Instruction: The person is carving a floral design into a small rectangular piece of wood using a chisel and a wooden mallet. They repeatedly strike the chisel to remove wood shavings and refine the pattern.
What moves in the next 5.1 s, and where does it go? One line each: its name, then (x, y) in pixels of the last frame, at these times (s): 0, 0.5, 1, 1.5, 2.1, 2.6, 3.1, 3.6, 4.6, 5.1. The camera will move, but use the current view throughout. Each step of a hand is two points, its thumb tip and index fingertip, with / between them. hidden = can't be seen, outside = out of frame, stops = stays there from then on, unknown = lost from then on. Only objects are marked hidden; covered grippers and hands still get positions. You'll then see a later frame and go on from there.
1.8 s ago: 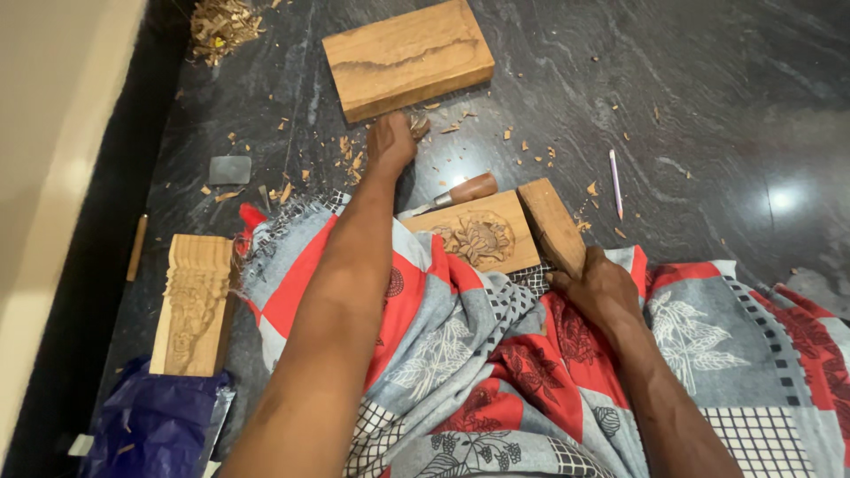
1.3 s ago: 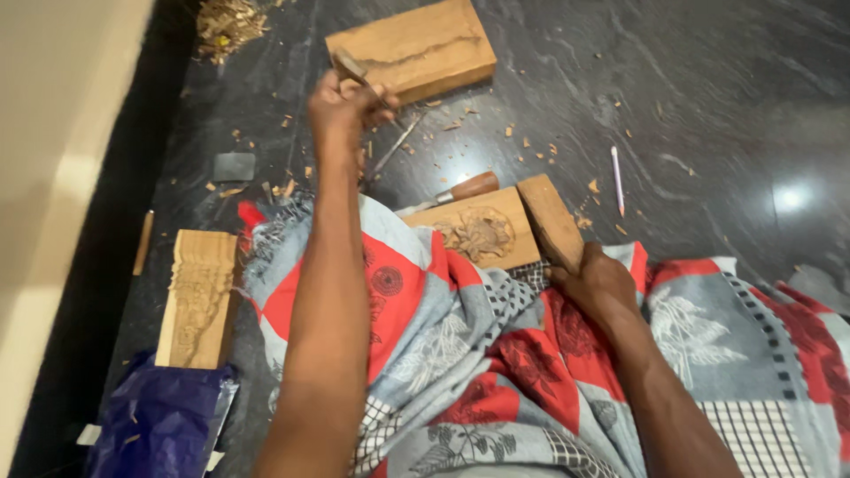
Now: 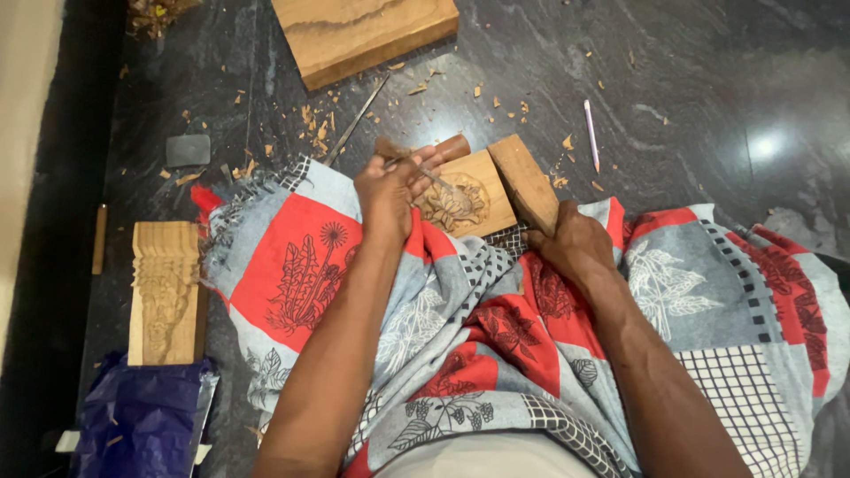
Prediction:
thin chisel with worn wooden handle: (410, 162) (419, 156) (422, 162) (427, 167) (429, 166) (433, 167) (457, 179) (425, 163) (452, 184) (430, 168)
wooden block mallet: (527, 186) (527, 186) (529, 186) (528, 187) (528, 187) (528, 187) (510, 168) (570, 147) (502, 180) (611, 141)
left hand: (416, 157)/(406, 149) (416, 152)/(408, 142) (429, 159)/(421, 152) (441, 167)/(441, 165) (443, 163)/(435, 167) (452, 165)/(443, 164) (465, 183)/(464, 170) (446, 163)/(436, 164) (463, 182)/(461, 174) (448, 170)/(445, 170)
right hand: (526, 235)/(562, 218) (528, 236)/(562, 219) (529, 236)/(564, 218) (529, 237)/(565, 221) (528, 238)/(566, 221) (530, 236)/(565, 219) (548, 227)/(569, 189) (562, 213)/(602, 193) (543, 229)/(571, 191) (586, 209)/(632, 191)

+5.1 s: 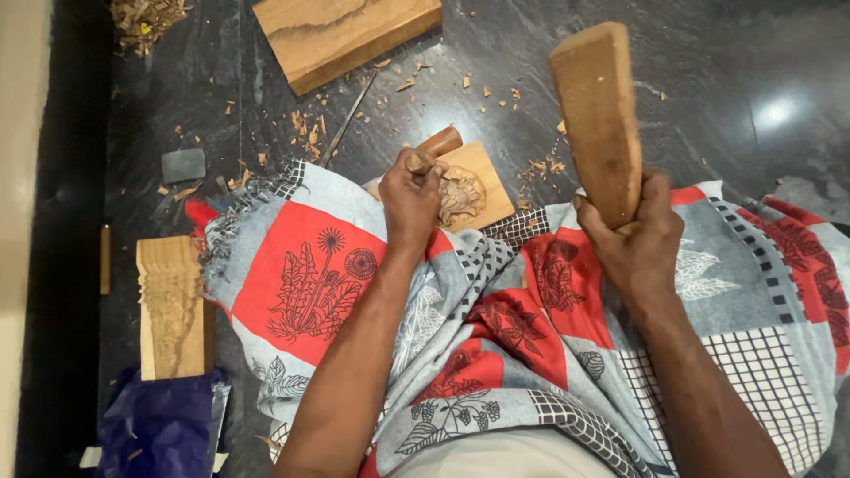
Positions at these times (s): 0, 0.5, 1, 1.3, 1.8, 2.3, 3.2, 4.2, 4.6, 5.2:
thin chisel with worn wooden handle: (420, 167) (421, 170) (428, 171) (445, 176) (411, 165) (423, 169) (421, 168) (434, 170) (459, 184) (445, 177)
wooden block mallet: (602, 126) (594, 111) (578, 105) (522, 116) (571, 117) (569, 119) (583, 114) (562, 120) (500, 173) (557, 126)
left hand: (439, 168)/(436, 168) (438, 167)/(437, 168) (443, 169)/(446, 161) (449, 171)/(454, 157) (431, 163)/(428, 158) (440, 168)/(442, 168) (438, 171)/(435, 174) (451, 174)/(451, 170) (458, 184)/(465, 175) (455, 179)/(459, 174)
right hand: (581, 199)/(627, 176) (566, 188)/(621, 167) (554, 179)/(610, 153) (541, 196)/(579, 160) (566, 191)/(611, 167) (565, 191)/(614, 161) (575, 190)/(623, 167) (560, 196)/(612, 163) (542, 224)/(571, 186) (568, 199)/(603, 177)

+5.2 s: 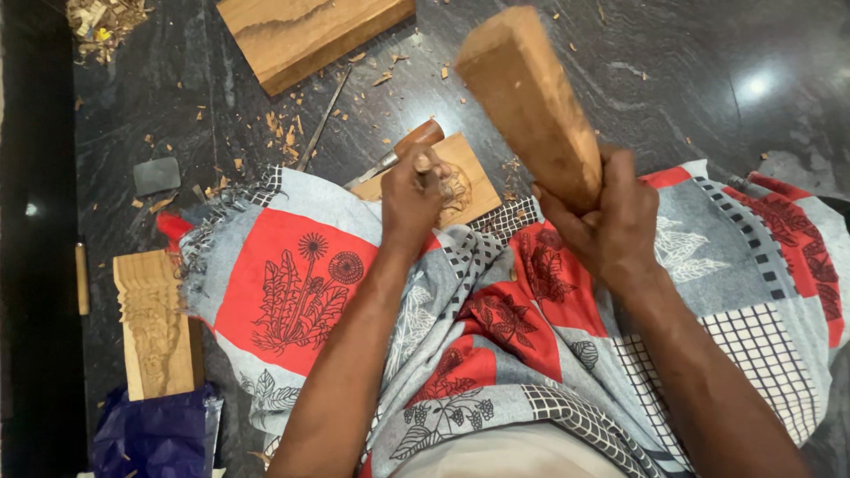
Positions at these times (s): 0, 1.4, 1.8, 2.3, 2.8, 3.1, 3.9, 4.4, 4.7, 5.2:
thin chisel with worn wooden handle: (424, 170) (391, 158) (397, 118) (405, 161) (414, 161) (418, 158) (418, 159) (436, 164) (431, 157) (419, 157)
wooden block mallet: (533, 112) (546, 147) (539, 153) (528, 174) (589, 99) (690, 80) (712, 89) (623, 89) (539, 114) (586, 97)
left hand: (434, 170)/(438, 165) (413, 158)/(408, 149) (420, 121)/(419, 115) (426, 165)/(427, 161) (434, 166)/(436, 160) (435, 168)/(441, 148) (434, 165)/(437, 158) (443, 168)/(445, 170) (441, 165)/(447, 154) (437, 167)/(441, 135)
right hand: (548, 187)/(582, 162) (544, 205)/(572, 192) (534, 206)/(550, 211) (527, 216)/(542, 224) (557, 179)/(578, 167) (599, 163)/(616, 171) (626, 175)/(621, 183) (542, 186)/(596, 149) (533, 193)/(578, 169) (555, 178)/(607, 157)

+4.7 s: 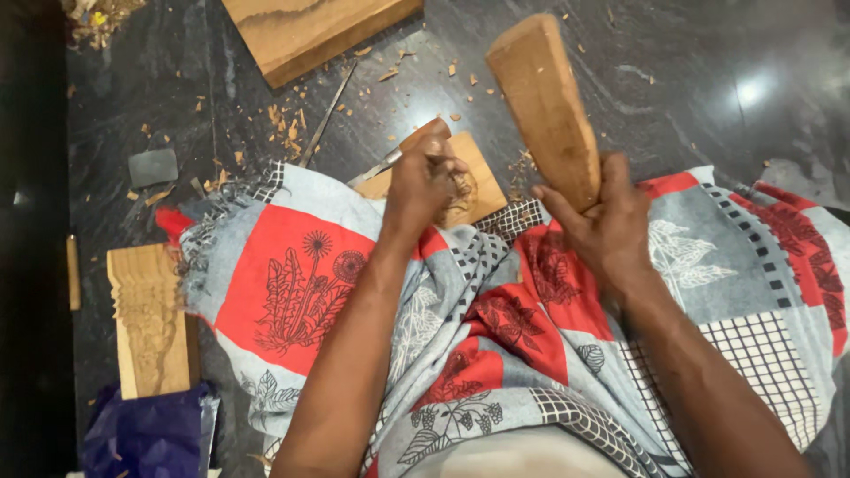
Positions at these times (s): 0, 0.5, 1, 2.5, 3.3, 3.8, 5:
thin chisel with worn wooden handle: (436, 157) (424, 156) (447, 171) (420, 158) (428, 160) (420, 159) (432, 151)
wooden block mallet: (547, 116) (597, 99) (502, 143) (609, 112) (632, 89) (652, 95) (566, 97)
left hand: (445, 165)/(452, 154) (441, 166)/(447, 135) (454, 168)/(459, 173) (441, 172)/(445, 150) (444, 174)/(448, 140) (440, 173)/(443, 160) (439, 166)/(448, 136)
right hand: (540, 194)/(584, 171) (564, 179)/(616, 160) (526, 211)/(565, 178) (583, 186)/(619, 176) (576, 159)/(636, 141) (593, 162)/(644, 151) (557, 175)/(607, 153)

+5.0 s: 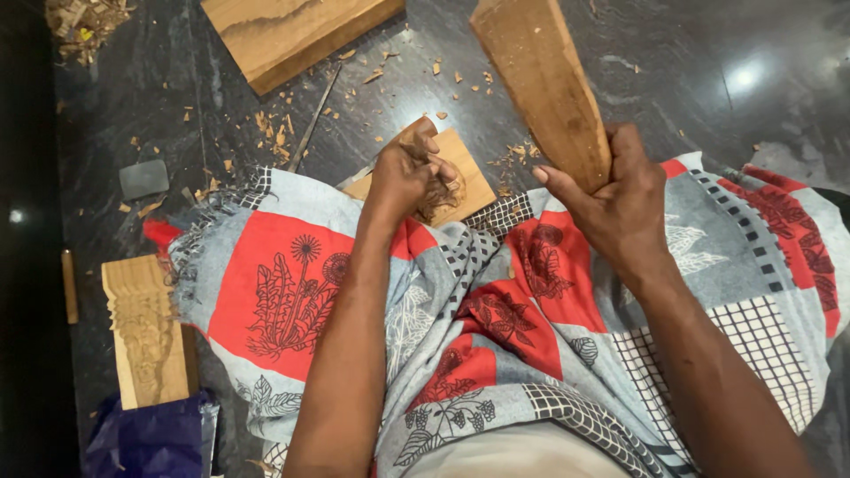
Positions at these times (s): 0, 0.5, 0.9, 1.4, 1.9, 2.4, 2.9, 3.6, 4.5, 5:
thin chisel with worn wooden handle: (420, 151) (413, 151) (399, 155) (390, 165) (400, 169) (424, 170) (401, 168) (412, 169) (416, 175) (408, 179)
wooden block mallet: (546, 90) (566, 95) (564, 98) (558, 100) (552, 101) (494, 64) (541, 70) (511, 68) (408, 100) (451, 62)
left hand: (427, 166)/(435, 135) (424, 161)/(429, 138) (420, 163)/(414, 163) (418, 166)/(427, 176) (427, 172)/(436, 185) (443, 175)/(438, 191) (424, 175)/(432, 191) (434, 176)/(444, 194) (438, 183)/(445, 201) (430, 183)/(436, 197)
right hand: (541, 170)/(591, 145) (552, 171)/(598, 156) (554, 173)/(596, 153) (552, 178)/(594, 154) (548, 182)/(593, 155) (514, 154)/(565, 104) (547, 133)/(590, 102) (527, 124)/(575, 91) (490, 149)/(504, 102) (524, 132)/(548, 88)

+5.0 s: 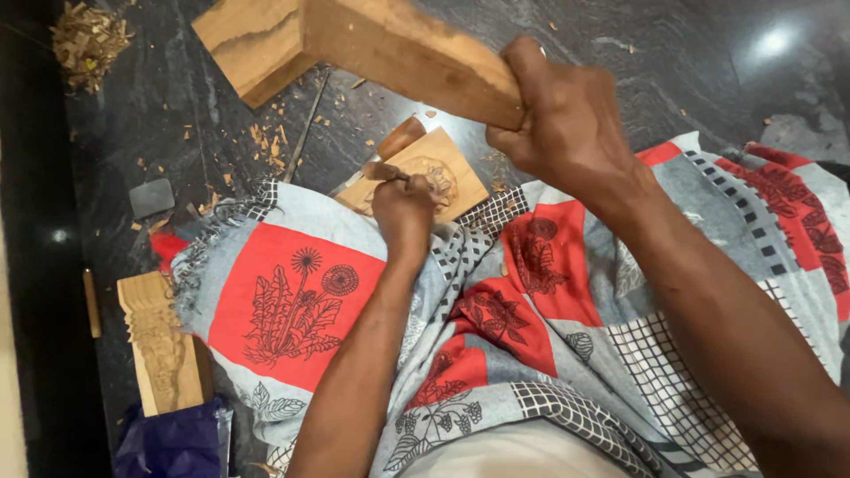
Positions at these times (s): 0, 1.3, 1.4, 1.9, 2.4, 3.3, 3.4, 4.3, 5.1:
wooden block mallet: (412, 58) (395, 89) (388, 108) (445, 105) (486, 79) (476, 78) (478, 80) (475, 88) (642, 59)
right hand: (494, 123)/(512, 77) (479, 139)/(491, 89) (477, 139)/(483, 104) (514, 157)/(525, 120) (540, 146)/(560, 106) (531, 146)/(554, 108) (532, 145)/(554, 106) (533, 151)/(544, 109) (613, 116)/(645, 68)

